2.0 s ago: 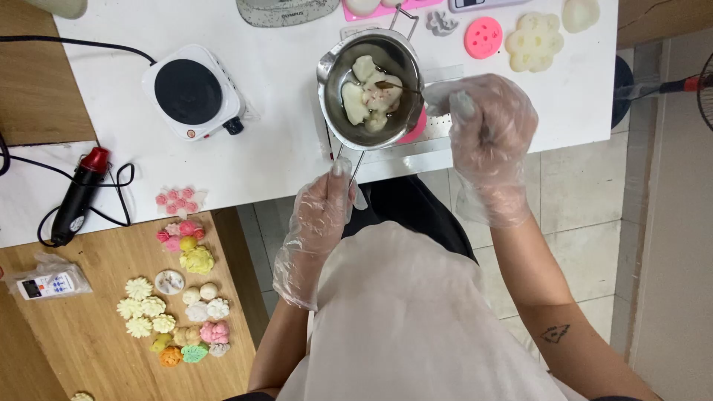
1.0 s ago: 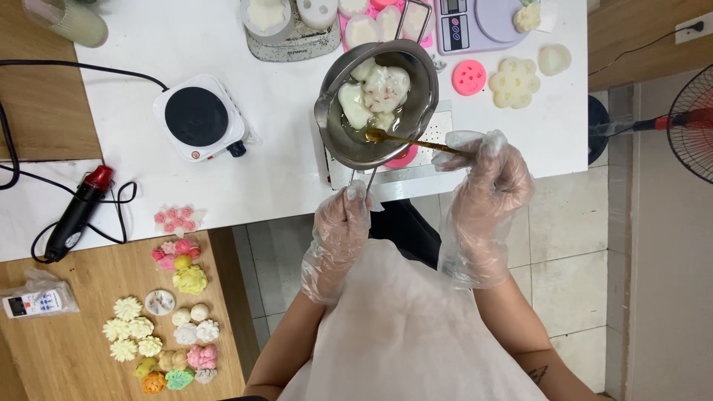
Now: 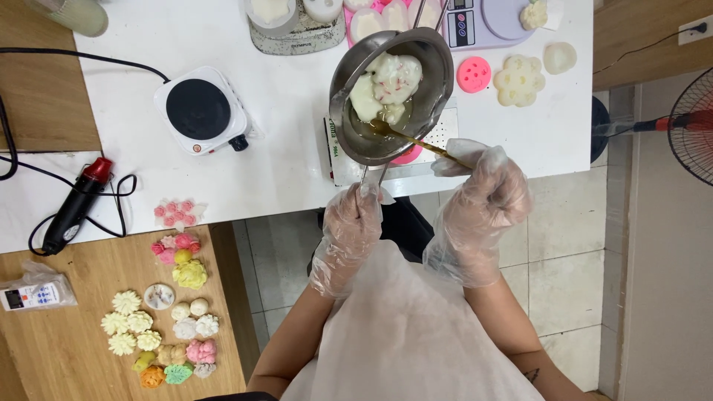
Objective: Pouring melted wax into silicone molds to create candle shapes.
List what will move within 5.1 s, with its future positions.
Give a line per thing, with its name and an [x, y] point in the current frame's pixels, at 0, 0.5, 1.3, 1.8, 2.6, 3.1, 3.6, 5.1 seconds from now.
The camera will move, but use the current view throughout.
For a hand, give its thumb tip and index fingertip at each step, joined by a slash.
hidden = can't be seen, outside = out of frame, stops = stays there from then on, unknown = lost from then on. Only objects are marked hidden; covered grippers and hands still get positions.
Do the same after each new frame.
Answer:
steel melting pot: [391, 98] [389, 95] [380, 94] [345, 97] [349, 92] [354, 97] [356, 95] [368, 94]
long gold spoon: [427, 146] [431, 140] [438, 135] [447, 140] [432, 140] [402, 130] [398, 128] [396, 138]
left hand: [366, 194]/[372, 185] [366, 191]/[372, 181] [361, 179]/[369, 187] [339, 168]/[352, 183] [343, 166]/[351, 173] [346, 171]/[353, 174] [348, 172]/[354, 178] [355, 172]/[357, 176]
right hand: [491, 152]/[460, 160] [508, 138]/[477, 144] [514, 129]/[481, 139] [508, 135]/[481, 140] [462, 154]/[450, 155] [454, 123]/[429, 129] [452, 119]/[427, 129] [444, 160]/[437, 169]

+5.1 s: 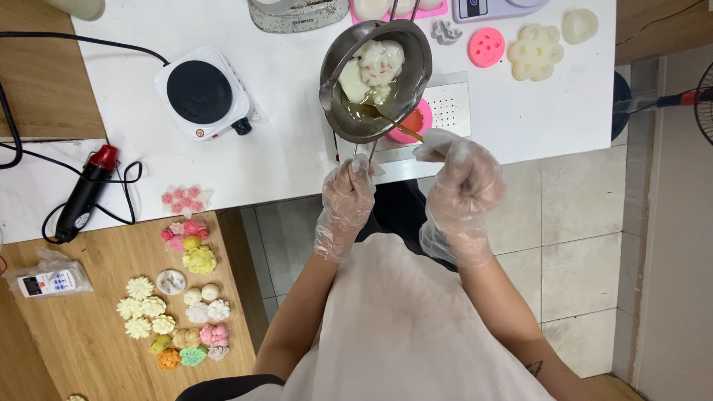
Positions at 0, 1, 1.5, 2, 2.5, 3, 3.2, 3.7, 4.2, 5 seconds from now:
steel melting pot: [375, 82] [382, 81] [381, 79] [374, 80] [375, 75] [379, 77] [379, 77] [386, 80] [390, 80] [370, 80]
long gold spoon: [403, 128] [414, 116] [418, 115] [442, 117] [460, 126] [445, 139] [446, 123] [415, 115] [419, 115] [451, 128]
left hand: [362, 164]/[364, 168] [361, 164]/[364, 158] [365, 164]/[367, 161] [360, 156]/[365, 164] [359, 154]/[364, 160] [360, 155]/[365, 160] [361, 155]/[366, 163] [365, 162]/[363, 159] [367, 159]/[369, 160] [354, 159]/[357, 154]
right hand: [453, 151]/[446, 161] [480, 109]/[452, 120] [488, 108]/[461, 115] [509, 113]/[481, 114] [522, 132]/[495, 137] [475, 160]/[469, 163] [515, 137]/[487, 140] [476, 109]/[449, 116] [482, 108]/[457, 116] [512, 128]/[485, 128]

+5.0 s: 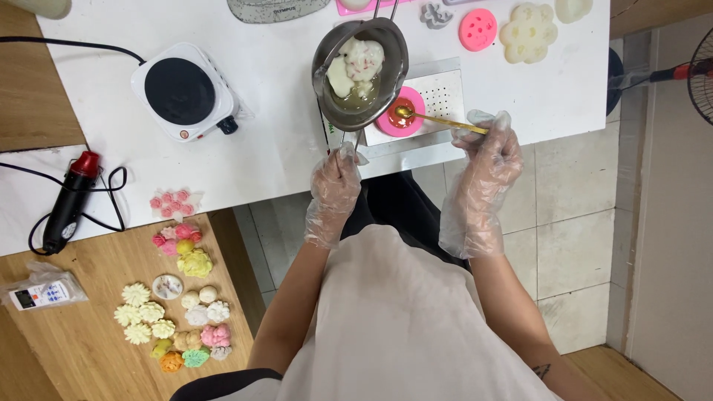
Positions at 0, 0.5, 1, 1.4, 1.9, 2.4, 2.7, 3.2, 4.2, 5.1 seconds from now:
steel melting pot: [360, 76] [360, 75] [364, 76] [370, 77] [371, 76] [366, 74] [353, 74] [341, 72] [358, 70] [356, 70]
long gold spoon: [443, 121] [437, 122] [403, 111] [401, 109] [405, 107] [412, 103] [428, 101] [438, 105] [404, 102] [422, 108]
left hand: [347, 157]/[350, 152] [348, 151]/[353, 157] [351, 157]/[352, 156] [351, 157]/[352, 150] [354, 155]/[352, 151] [349, 157]/[351, 150] [345, 150]/[352, 156] [337, 147]/[346, 154] [342, 156]/[345, 146] [343, 157]/[343, 152]
right hand: [504, 119]/[477, 120] [487, 147]/[470, 155] [463, 107]/[437, 115] [462, 102]/[435, 109] [464, 99]/[436, 108] [476, 92]/[446, 99] [488, 93]/[461, 98] [499, 101]/[469, 109] [461, 95]/[434, 104] [482, 99]/[454, 107]

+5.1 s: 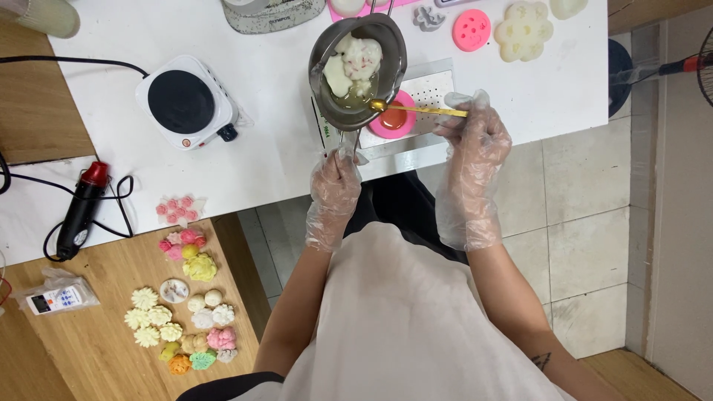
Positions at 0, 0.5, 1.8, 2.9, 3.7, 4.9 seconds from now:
steel melting pot: [358, 74] [350, 70] [363, 76] [358, 73] [346, 71] [157, 93]
long gold spoon: [422, 109] [448, 122] [399, 107] [442, 124] [428, 134] [177, 105]
left hand: [345, 159]/[345, 154] [342, 149]/[350, 155] [352, 157]/[355, 158] [349, 156]/[349, 150] [340, 149]/[350, 153] [194, 149]/[220, 161]
right hand: [481, 98]/[454, 107] [506, 124]/[482, 126] [456, 96]/[430, 102] [499, 117]/[472, 121] [459, 159]/[455, 155] [304, 202]/[303, 185]

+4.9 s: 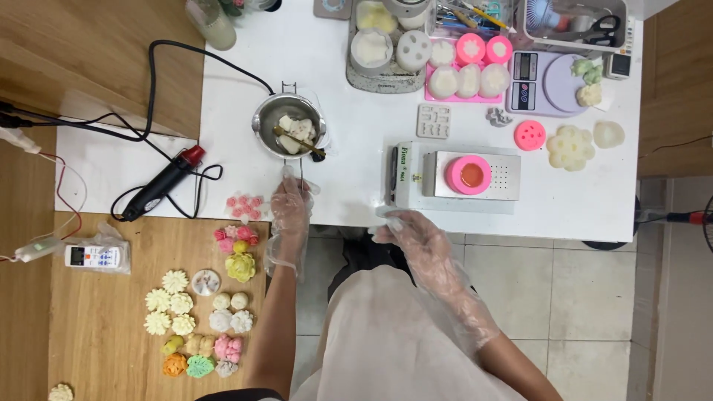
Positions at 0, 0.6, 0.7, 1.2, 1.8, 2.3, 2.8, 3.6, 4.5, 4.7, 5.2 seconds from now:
steel melting pot: [289, 127] [315, 162] stops
yellow-handled craft spatula: [488, 17] [488, 17] [488, 17] [488, 17] outside [537, 223] [573, 206] [527, 189] [521, 194] stops
left hand: [292, 175]/[306, 189] [246, 177]/[240, 188] [246, 178]/[238, 188] [501, 214]/[470, 211] [460, 190]/[434, 187] [485, 205]/[485, 197] [475, 234]/[449, 216] [484, 223]/[444, 195] [487, 226]/[449, 196] [485, 225]/[448, 196] [481, 225]/[450, 197]
right hand: [396, 229]/[389, 217] [517, 199]/[505, 190] [531, 187]/[520, 179] [502, 6]/[504, 9] outside [559, 219]/[562, 207] [548, 191]/[534, 195] [503, 177]/[513, 180] [496, 181]/[504, 187] stops

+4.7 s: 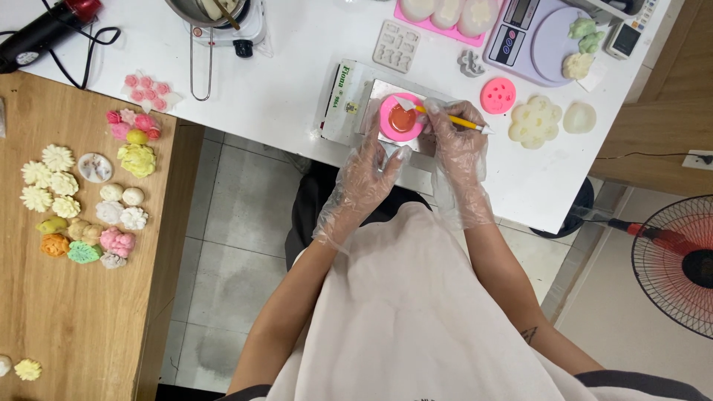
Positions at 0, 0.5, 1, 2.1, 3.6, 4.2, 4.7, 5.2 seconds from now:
yellow-handled craft spatula: [448, 118] [447, 118] [443, 119] [435, 122] [418, 139] outside outside outside
left hand: [406, 154]/[378, 109] [401, 151]/[379, 109] [398, 150]/[376, 110] [402, 147]/[379, 106] [392, 139]/[366, 96] outside outside outside
right hand: [432, 106]/[440, 117] [431, 105]/[437, 119] [426, 107]/[434, 121] [421, 111]/[427, 123] [404, 124]/[404, 141] outside outside outside

